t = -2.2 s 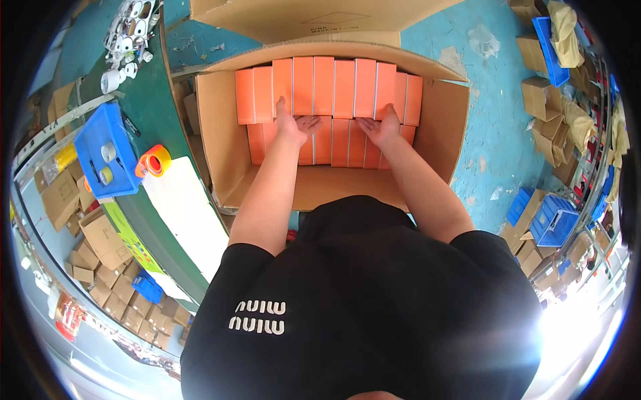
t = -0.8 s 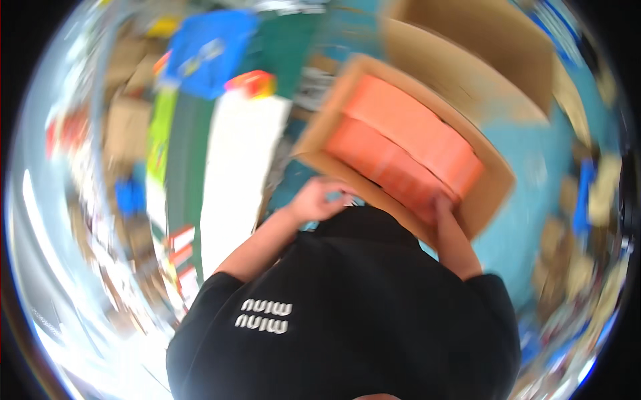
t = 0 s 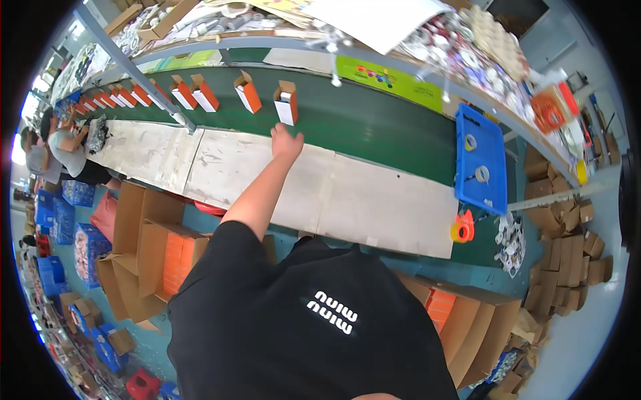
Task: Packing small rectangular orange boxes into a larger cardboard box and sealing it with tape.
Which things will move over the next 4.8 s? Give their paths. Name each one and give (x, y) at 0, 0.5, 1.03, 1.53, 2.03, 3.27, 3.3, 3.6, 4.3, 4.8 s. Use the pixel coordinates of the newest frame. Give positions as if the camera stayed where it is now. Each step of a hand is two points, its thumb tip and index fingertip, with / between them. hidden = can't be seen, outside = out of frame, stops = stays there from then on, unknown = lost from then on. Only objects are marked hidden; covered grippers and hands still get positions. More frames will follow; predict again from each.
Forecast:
small orange and white box: (286, 104) (308, 102) (346, 186) (352, 201) (350, 202) (345, 194) (345, 195) (351, 204) (351, 204) (380, 214)
left hand: (298, 136)/(282, 127) (310, 115)/(297, 104) (343, 199)/(333, 176) (341, 208)/(351, 187) (345, 209)/(350, 192) (342, 207)/(349, 193) (342, 208)/(350, 195) (343, 212)/(357, 202) (343, 216)/(356, 199) (301, 137)/(294, 119)
right hand: (436, 314)/(431, 315) (433, 246)/(432, 238) (346, 193)/(352, 178) (350, 205)/(347, 190) (352, 210)/(352, 189) (345, 210)/(348, 184) (346, 209)/(351, 184) (348, 214)/(353, 190) (347, 212)/(354, 190) (378, 219)/(391, 209)

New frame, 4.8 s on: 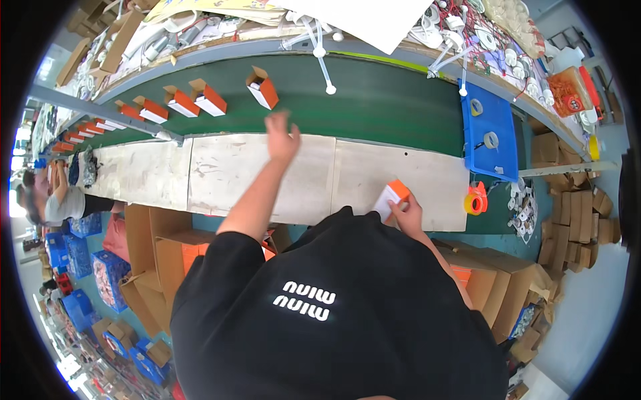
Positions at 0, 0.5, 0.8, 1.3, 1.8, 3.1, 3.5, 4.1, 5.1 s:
small orange and white box: (392, 199) (425, 195) (421, 199) (421, 199) (421, 199) (421, 199) (421, 199) (421, 199) (451, 250)
small orange and white box: (262, 89) (285, 85) (338, 156) (347, 180) (353, 191) (351, 189) (349, 190) (389, 193) (448, 251)
left hand: (297, 129)/(285, 112) (287, 89)/(273, 79) (338, 165)/(331, 150) (344, 189)/(341, 178) (343, 197)/(356, 183) (345, 197)/(358, 189) (347, 201)/(355, 186) (308, 206)/(306, 195) (343, 206)/(342, 210)
right hand: (391, 204)/(402, 191) (416, 200)/(436, 191) (380, 196)/(384, 178) (365, 173)/(358, 172) (358, 192)/(356, 170) (356, 202)/(363, 177) (353, 201)/(362, 173) (395, 181)/(411, 169) (446, 256)/(458, 242)

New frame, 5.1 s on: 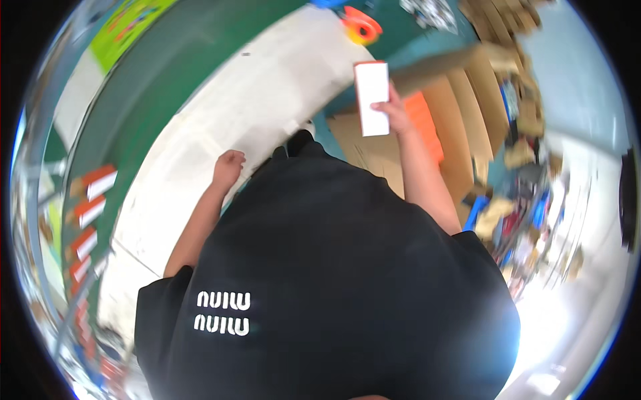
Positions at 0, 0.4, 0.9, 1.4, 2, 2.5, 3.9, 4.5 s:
small orange and white box: (373, 96) (445, 201) (441, 177) (438, 180) (434, 178) (435, 172) hidden hidden
small orange and white box: (372, 100) (447, 186) (433, 172) (432, 172) (426, 171) (430, 164) hidden hidden
small orange and white box: (97, 182) (97, 182) (97, 182) (97, 182) (97, 182) (97, 182) (115, 143) (177, 133)
left hand: (240, 154)/(244, 156) (327, 132)/(328, 133) (262, 185)/(256, 183) (302, 170)/(298, 168) (285, 183)/(283, 181) (280, 197)/(276, 195) (119, 158)/(108, 169) (184, 151)/(161, 154)
right hand: (373, 107)/(377, 81) (445, 179)/(444, 178) (423, 170)/(440, 180) (415, 178)/(427, 184) (420, 176)/(413, 174) (407, 168)/(405, 166) (282, 205)/(270, 198) (208, 116)/(206, 114)

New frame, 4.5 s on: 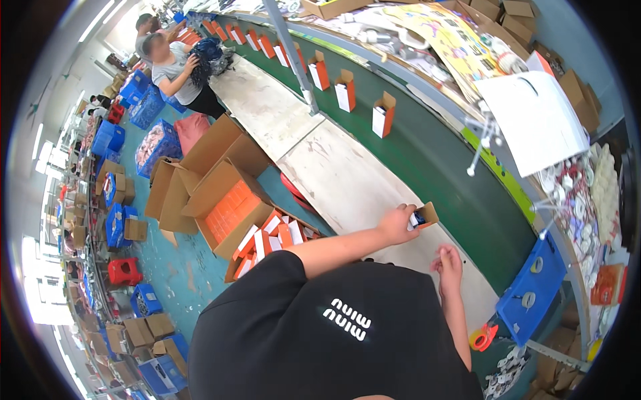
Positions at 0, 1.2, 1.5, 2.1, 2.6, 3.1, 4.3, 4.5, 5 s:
small orange and white box: (422, 218) (424, 268) stops
left hand: (416, 230)/(415, 208) (413, 270)/(431, 255) (417, 267)/(431, 251) (412, 269)/(426, 253) (411, 264)/(424, 253) (411, 263)/(425, 254) (423, 275)/(424, 255) stops
right hand: (440, 253)/(439, 249) (417, 278)/(426, 260) (422, 274)/(429, 259) (419, 276)/(429, 260) (419, 272)/(429, 257) (419, 272)/(429, 258) (417, 274)/(434, 259) stops

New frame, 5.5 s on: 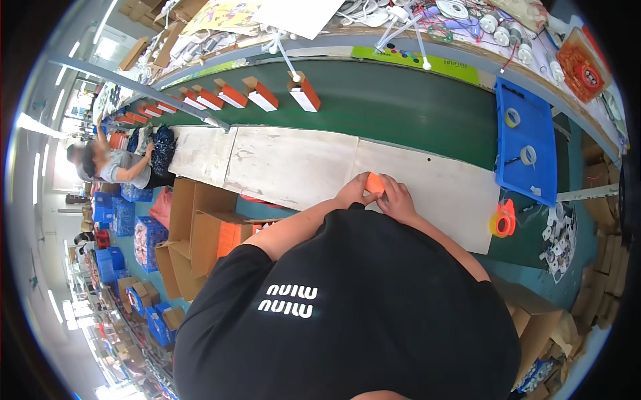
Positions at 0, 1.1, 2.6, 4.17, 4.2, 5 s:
small orange and white box: (375, 185) (431, 195) (442, 197) stops
small orange and white box: (304, 94) (312, 91) (370, 202) (358, 195) (360, 194) (427, 199)
left hand: (379, 196)/(369, 173) (317, 105)/(294, 97) (356, 205)/(368, 183) (343, 197)/(351, 182) (346, 198)/(353, 180) (313, 143)/(307, 135)
right hand: (380, 197)/(382, 175) (428, 191)/(455, 189) (370, 204)/(364, 193) (364, 206)/(360, 184) (365, 205)/(362, 183) (424, 192)/(442, 173)

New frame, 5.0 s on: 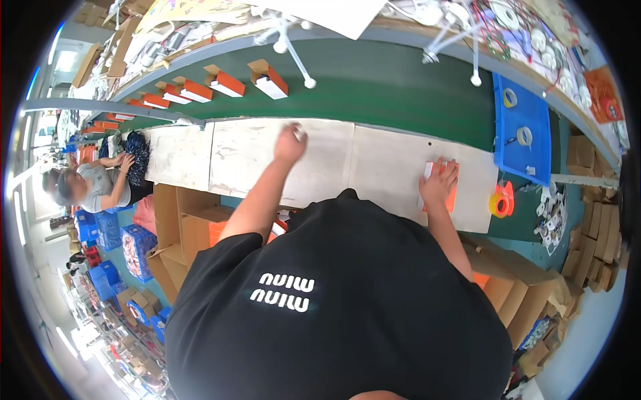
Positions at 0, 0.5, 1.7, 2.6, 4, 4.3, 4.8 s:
small orange and white box: (269, 81) (277, 80) (368, 187) (375, 193) (392, 186) (418, 187) (418, 184)
small orange and white box: (226, 83) (226, 83) (226, 83) (226, 83) (226, 83) (226, 83) (243, 75)
left hand: (305, 134)/(297, 125) (288, 78)/(268, 78) (362, 195)/(366, 168) (368, 199)/(371, 174) (347, 184)/(343, 179) (301, 150)/(299, 145) (258, 77)/(235, 79)
right hand: (425, 177)/(444, 158) (415, 199)/(432, 179) (372, 182)/(366, 178) (385, 196)/(376, 182) (391, 183)/(396, 165) (416, 170)/(435, 151) (411, 193)/(425, 172)

